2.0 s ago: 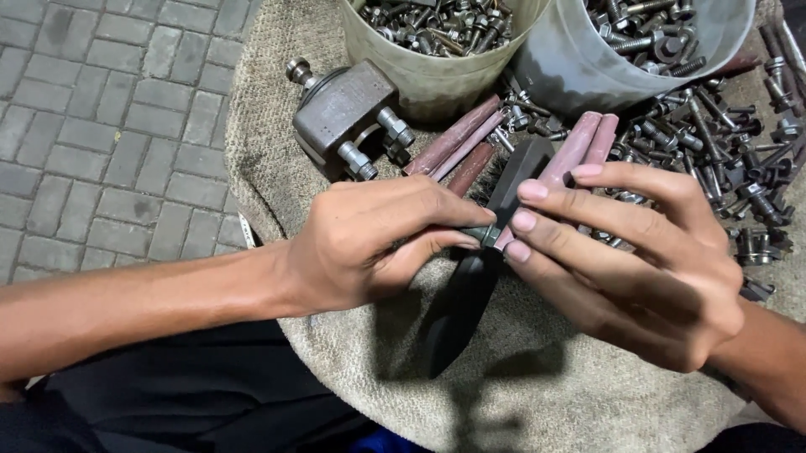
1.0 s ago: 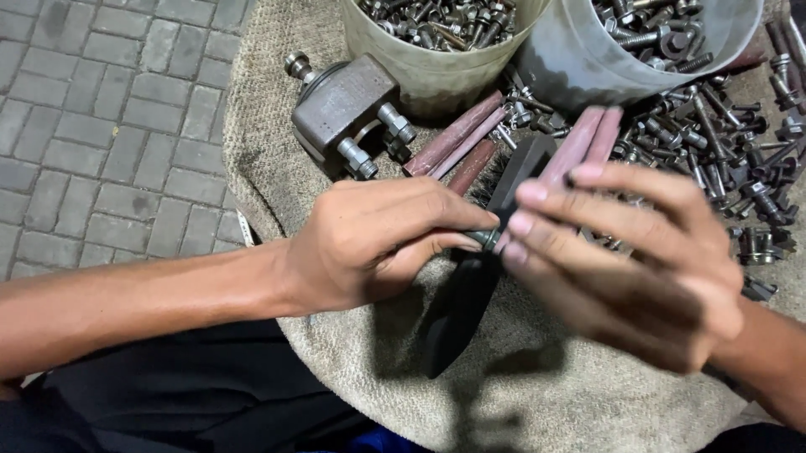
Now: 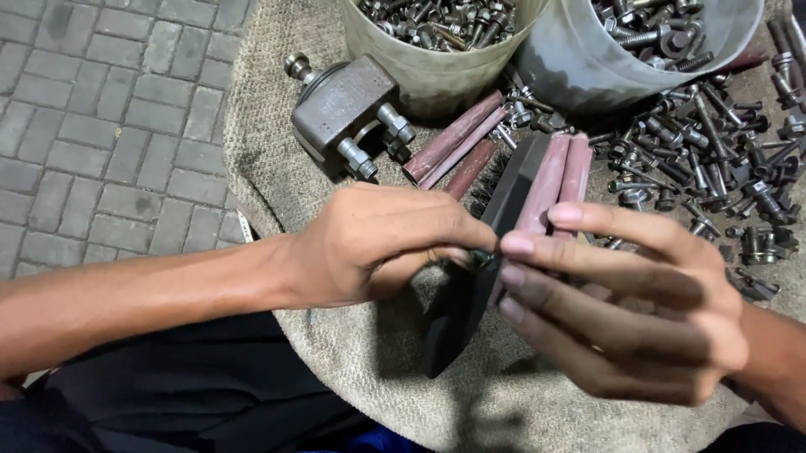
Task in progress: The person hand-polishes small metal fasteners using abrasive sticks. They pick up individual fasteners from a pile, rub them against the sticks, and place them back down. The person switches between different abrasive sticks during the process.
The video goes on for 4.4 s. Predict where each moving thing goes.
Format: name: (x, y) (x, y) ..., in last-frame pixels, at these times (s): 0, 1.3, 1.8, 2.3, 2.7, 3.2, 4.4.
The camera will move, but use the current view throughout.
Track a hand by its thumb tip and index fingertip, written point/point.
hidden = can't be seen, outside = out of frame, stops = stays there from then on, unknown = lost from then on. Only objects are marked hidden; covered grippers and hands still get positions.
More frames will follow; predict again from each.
bunch of pink abrasive sticks: (547, 204) (539, 199) (544, 199) (539, 201) (552, 177) (541, 218) (535, 219)
left hand: (460, 258)/(492, 247) (463, 240)/(489, 240) (466, 245)/(489, 241) (465, 244)/(489, 241) (452, 229)/(490, 249) (463, 240)/(490, 245) (466, 248)/(489, 251)
right hand: (506, 296)/(499, 307) (492, 282)/(499, 292) (490, 290)/(491, 303) (489, 295)/(490, 305) (504, 276)/(507, 276) (501, 303)/(494, 317) (493, 313)/(490, 318)

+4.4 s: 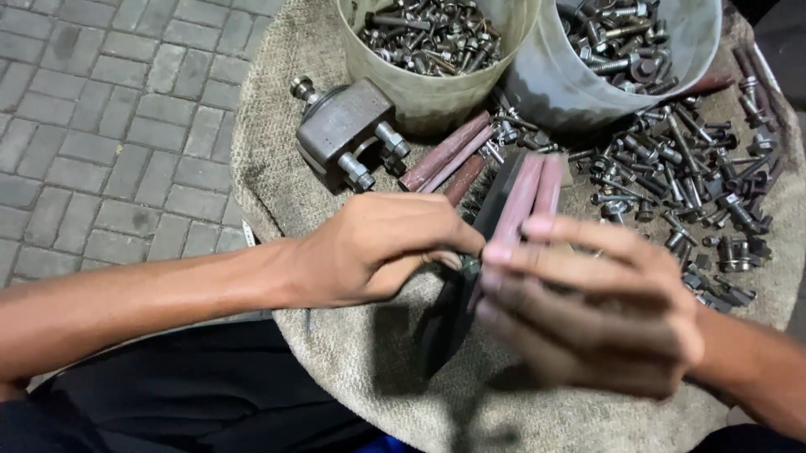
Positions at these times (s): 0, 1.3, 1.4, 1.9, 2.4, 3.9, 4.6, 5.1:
bunch of pink abrasive sticks: (519, 223) (525, 218) (530, 213) (530, 218) (565, 191) (538, 219) stops
right hand: (483, 310)/(480, 314) (495, 306)/(477, 313) (482, 307)/(476, 319) (498, 322)/(472, 319) (503, 270)/(506, 280) (500, 306)/(476, 314) (490, 303)/(479, 319) (488, 289)/(482, 305)

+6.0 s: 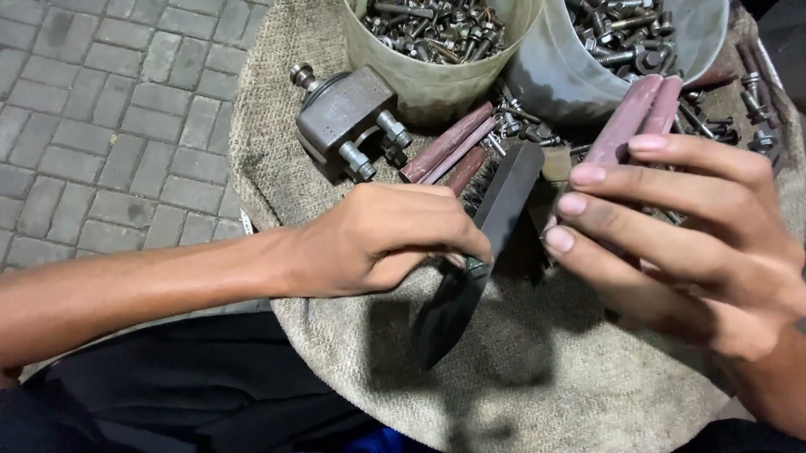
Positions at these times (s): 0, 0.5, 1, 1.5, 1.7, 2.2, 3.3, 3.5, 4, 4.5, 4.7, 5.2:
bunch of pink abrasive sticks: (612, 151) (573, 173) (564, 183) (567, 191) (541, 213) (547, 212) (531, 228) (534, 222) (523, 233) (566, 195) (542, 209) (541, 209)
right hand: (569, 248)/(541, 237) (529, 235)/(528, 234) (527, 247)/(524, 249) (514, 269)/(513, 284) (502, 292)/(486, 304) (498, 286)/(481, 306) (483, 293)/(478, 317) (507, 297)/(476, 304) (482, 303)/(473, 317) (519, 272)/(507, 286) (507, 279)/(487, 291) (505, 277)/(481, 293)

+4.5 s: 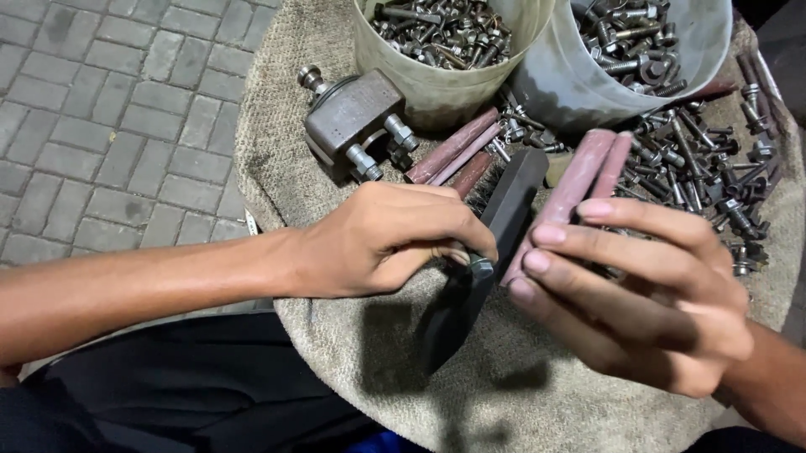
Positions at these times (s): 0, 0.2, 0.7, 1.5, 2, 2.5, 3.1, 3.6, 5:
bunch of pink abrasive sticks: (572, 201) (549, 215) (548, 214) (574, 199) (548, 219) (543, 218) (531, 235) (526, 243) (539, 219)
left hand: (466, 239)/(488, 255) (467, 238)/(487, 255) (466, 239)/(487, 255) (458, 233)/(483, 248) (455, 234)/(474, 254) (453, 234)/(466, 257) (449, 233)/(461, 257) (458, 240)/(458, 261) (461, 237)/(459, 260)
right hand: (524, 276)/(513, 290) (513, 283)/(493, 295) (511, 281)/(487, 297) (528, 268)/(518, 283) (515, 307)/(493, 308) (496, 288)/(480, 309) (500, 310)/(476, 318) (495, 323)/(473, 328) (494, 296)/(477, 310)

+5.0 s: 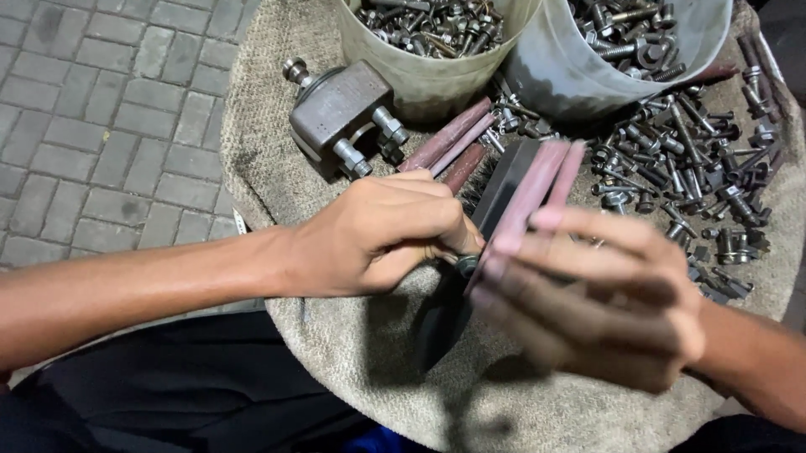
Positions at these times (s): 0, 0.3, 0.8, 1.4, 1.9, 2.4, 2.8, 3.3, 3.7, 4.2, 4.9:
small metal hex bolt: (467, 264) (466, 263) (466, 265) (466, 267) (467, 265) (463, 270) (462, 269) (466, 272) (466, 268) (473, 250) (494, 221)
bunch of pink abrasive sticks: (530, 211) (528, 214) (522, 222) (560, 191) (528, 214) (523, 218) (523, 215) (544, 204) (525, 232) (575, 178) (586, 157)
left hand: (452, 232)/(450, 255) (445, 230)/(450, 253) (447, 230)/(444, 259) (442, 231)/(451, 253) (454, 232)/(448, 254) (455, 235)/(451, 263) (451, 238)/(456, 264) (449, 232)/(459, 257) (446, 234)/(449, 254) (461, 234)/(482, 242) (479, 246)/(496, 230)
right hand: (485, 291)/(468, 306) (475, 309)/(467, 317) (479, 314)/(463, 321) (504, 261)/(507, 270) (476, 303)/(466, 311) (476, 320)/(465, 327) (483, 303)/(502, 299) (491, 281)/(487, 298) (485, 303)/(468, 318) (520, 255)/(517, 262) (548, 240)/(532, 235)

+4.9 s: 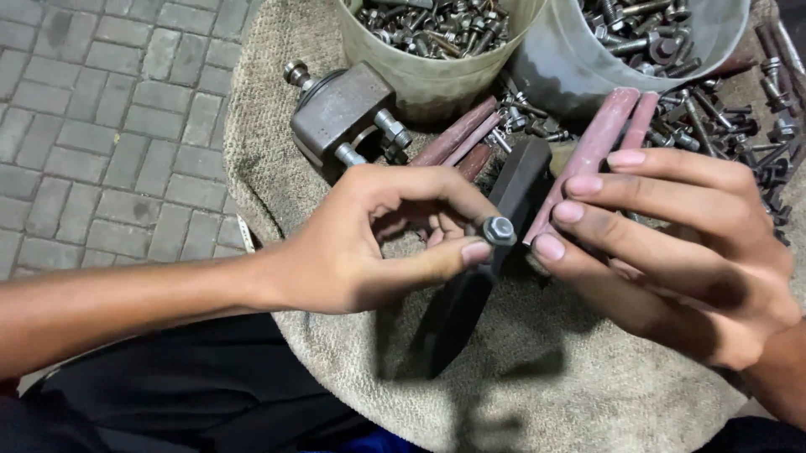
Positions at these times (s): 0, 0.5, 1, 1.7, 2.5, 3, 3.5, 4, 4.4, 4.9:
small metal hex bolt: (499, 230) (486, 221) (491, 231) (486, 235) (486, 236) (487, 228) (477, 226) (470, 221) stops
bunch of pink abrasive sticks: (596, 164) (569, 186) (563, 185) (543, 204) (543, 207) (557, 200) (550, 175) (523, 192) (529, 176) (530, 173)
left hand: (484, 257)/(502, 238) (465, 237)/(493, 227) (473, 246)/(498, 238) (469, 253)/(486, 253) (471, 254)/(480, 252) (470, 246)/(479, 252) (468, 241)/(465, 244) (461, 238)/(452, 241) (463, 240)/(454, 238) (461, 244)/(456, 245)
right hand: (556, 249)/(539, 245) (519, 256)/(519, 269) (501, 248)/(506, 260) (481, 274)/(490, 289) (483, 279)/(484, 298) (496, 276)/(501, 291) (500, 235)/(512, 249) (478, 262)/(475, 279) (481, 256)/(477, 264) (480, 260)/(476, 268)

